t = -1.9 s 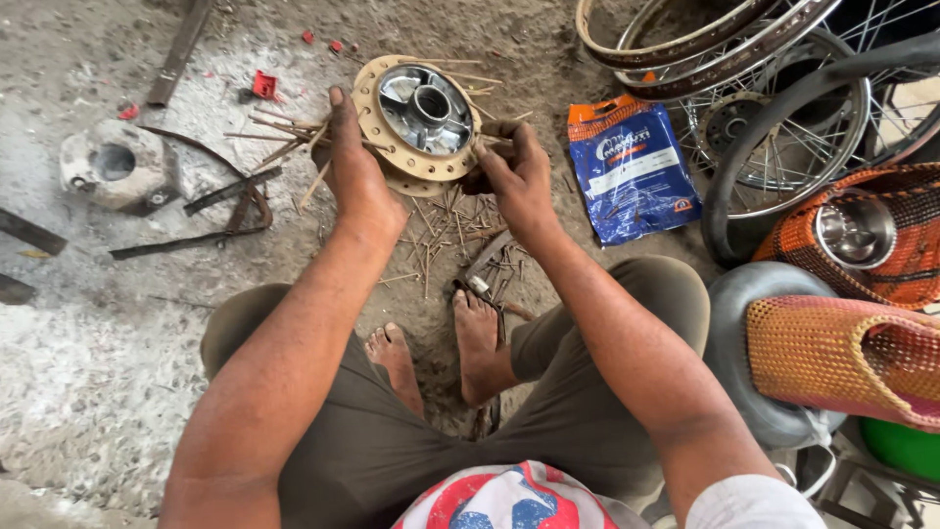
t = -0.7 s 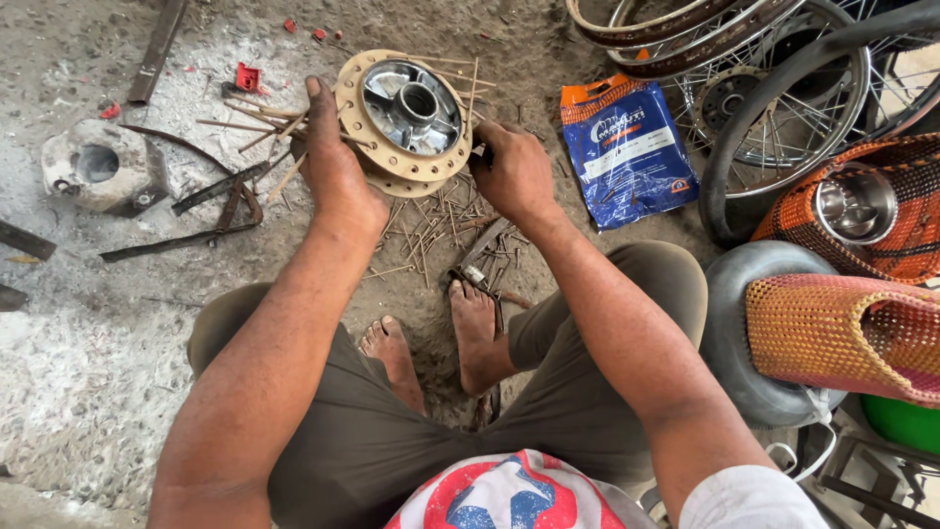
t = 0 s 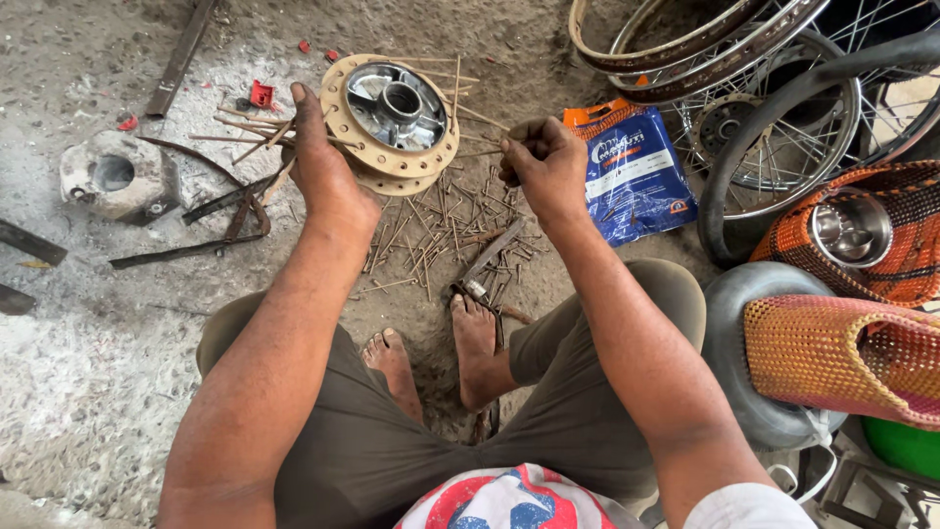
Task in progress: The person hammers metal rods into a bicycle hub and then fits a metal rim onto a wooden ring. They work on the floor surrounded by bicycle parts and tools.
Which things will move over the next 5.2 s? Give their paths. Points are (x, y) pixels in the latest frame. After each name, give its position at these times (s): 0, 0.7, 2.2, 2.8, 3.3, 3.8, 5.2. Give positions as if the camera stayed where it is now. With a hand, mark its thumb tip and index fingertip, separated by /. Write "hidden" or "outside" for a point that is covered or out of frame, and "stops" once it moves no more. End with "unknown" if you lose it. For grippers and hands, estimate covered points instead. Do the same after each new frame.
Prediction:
tan wheel hub with cut spokes: (391, 119) (389, 117) (430, 149) (433, 150) (452, 167) (430, 148) (410, 134)
left hand: (298, 95)/(319, 92) (294, 95)/(316, 97) (343, 117)/(368, 117) (349, 125)/(370, 122) (381, 130)/(397, 137) (349, 116)/(379, 116) (303, 104)/(351, 96)
right hand: (503, 141)/(512, 140) (452, 176)/(454, 146) (499, 140)/(493, 147) (531, 130)/(548, 121) (489, 140)/(503, 126) (484, 149)/(503, 135) (482, 167)/(489, 141)

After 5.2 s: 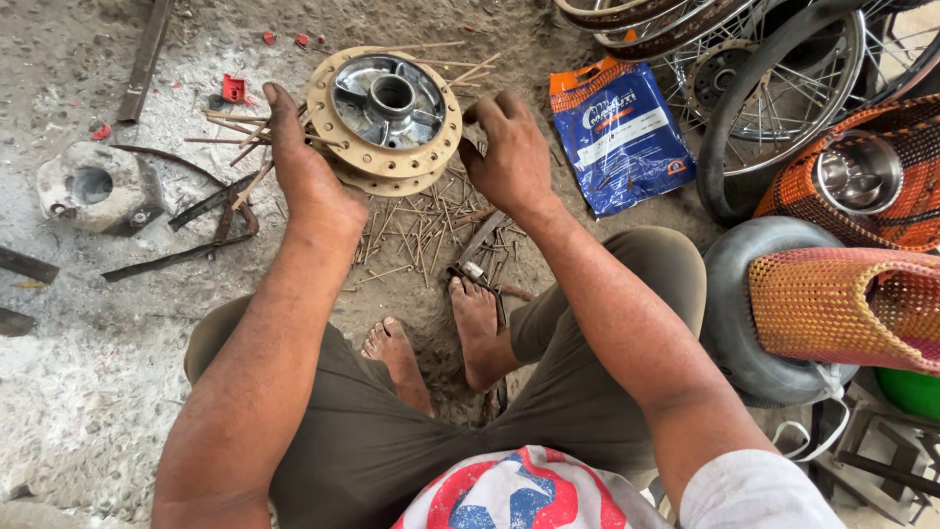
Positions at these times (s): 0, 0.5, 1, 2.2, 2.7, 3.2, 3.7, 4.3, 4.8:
left hand: (265, 93)/(319, 80) (288, 92)/(321, 90) (292, 93)/(326, 90) (262, 93)/(332, 81) (275, 99)/(329, 91) (276, 103)/(322, 93) (271, 104)/(303, 101) (275, 100)/(318, 93) (278, 98)/(327, 87)
right hand: (464, 143)/(469, 115) (479, 131)/(487, 120) (468, 136)/(476, 122) (485, 111)/(496, 110) (536, 86)/(529, 95) (510, 89)/(526, 73) (474, 109)/(502, 50) (502, 91)/(505, 88) (496, 89)/(505, 87)

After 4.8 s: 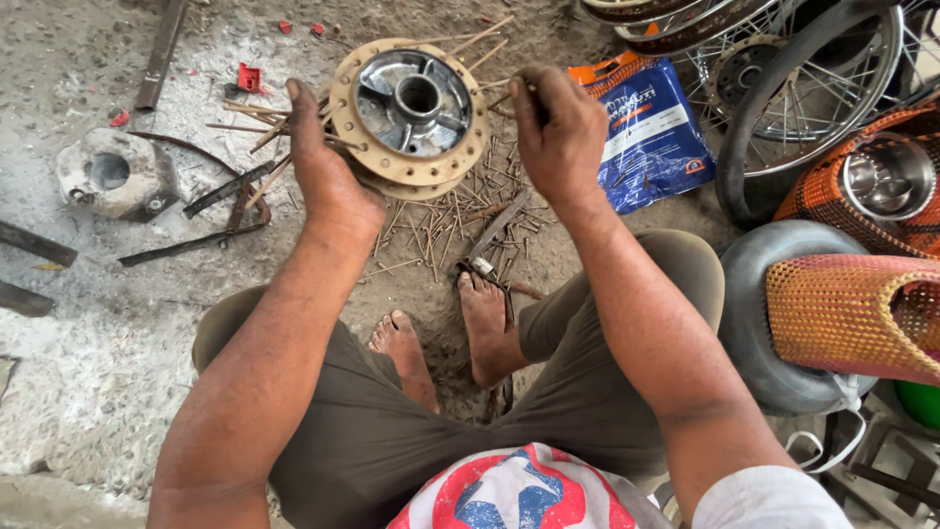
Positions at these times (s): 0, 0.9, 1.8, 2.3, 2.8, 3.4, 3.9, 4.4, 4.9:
tan wheel hub with cut spokes: (408, 115) (412, 118) (422, 107) (348, 137) (368, 141) (336, 99) (336, 100) (327, 103) (321, 101)
rusty angle iron bar: (499, 225) (499, 225) (499, 225) (499, 225) (490, 223) (486, 179) (407, 134) (449, 91) (433, 122)
left hand: (290, 88)/(340, 78) (291, 90)/(344, 85) (382, 107)/(387, 115) (289, 110)/(299, 103) (312, 103)/(299, 110) (313, 80)/(280, 107) (310, 90)/(281, 101) (305, 93)/(267, 113) (299, 88)/(266, 97)
right hand: (511, 82)/(521, 81) (506, 80)/(525, 101) (466, 102)/(468, 103) (469, 172)/(479, 161) (461, 238)/(487, 241) (502, 149)/(500, 171) (464, 176)/(484, 149) (477, 167)/(507, 162) (467, 184)/(501, 182)

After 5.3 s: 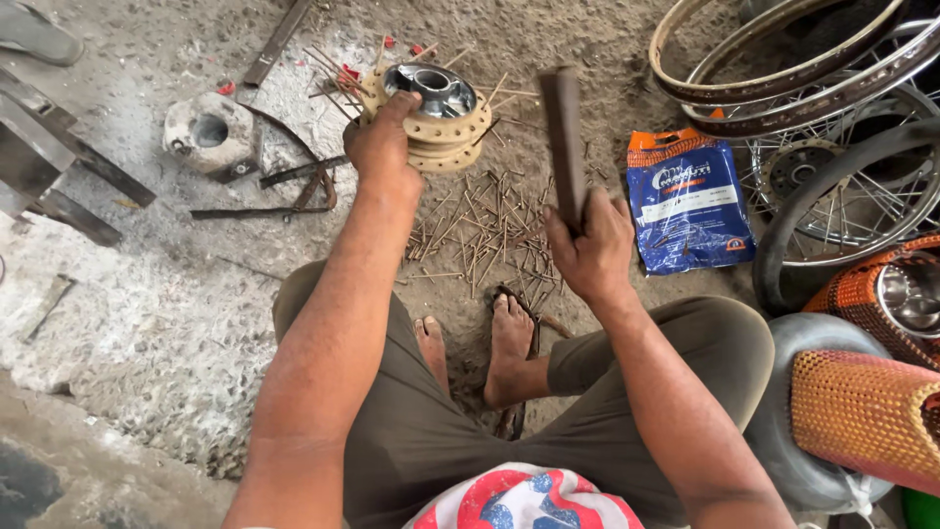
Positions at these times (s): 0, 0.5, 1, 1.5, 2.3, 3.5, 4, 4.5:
rusty angle iron bar: (564, 147) (523, 167) (563, 155) (521, 172) (540, 167) (536, 178) (527, 182) (513, 190)
right hand: (547, 213)/(574, 220) (538, 224)/(562, 222) (536, 218)/(566, 221) (518, 237)/(545, 240) (523, 222)/(552, 221) (527, 228)/(550, 234) (523, 234)/(548, 239) (518, 240)/(540, 240)

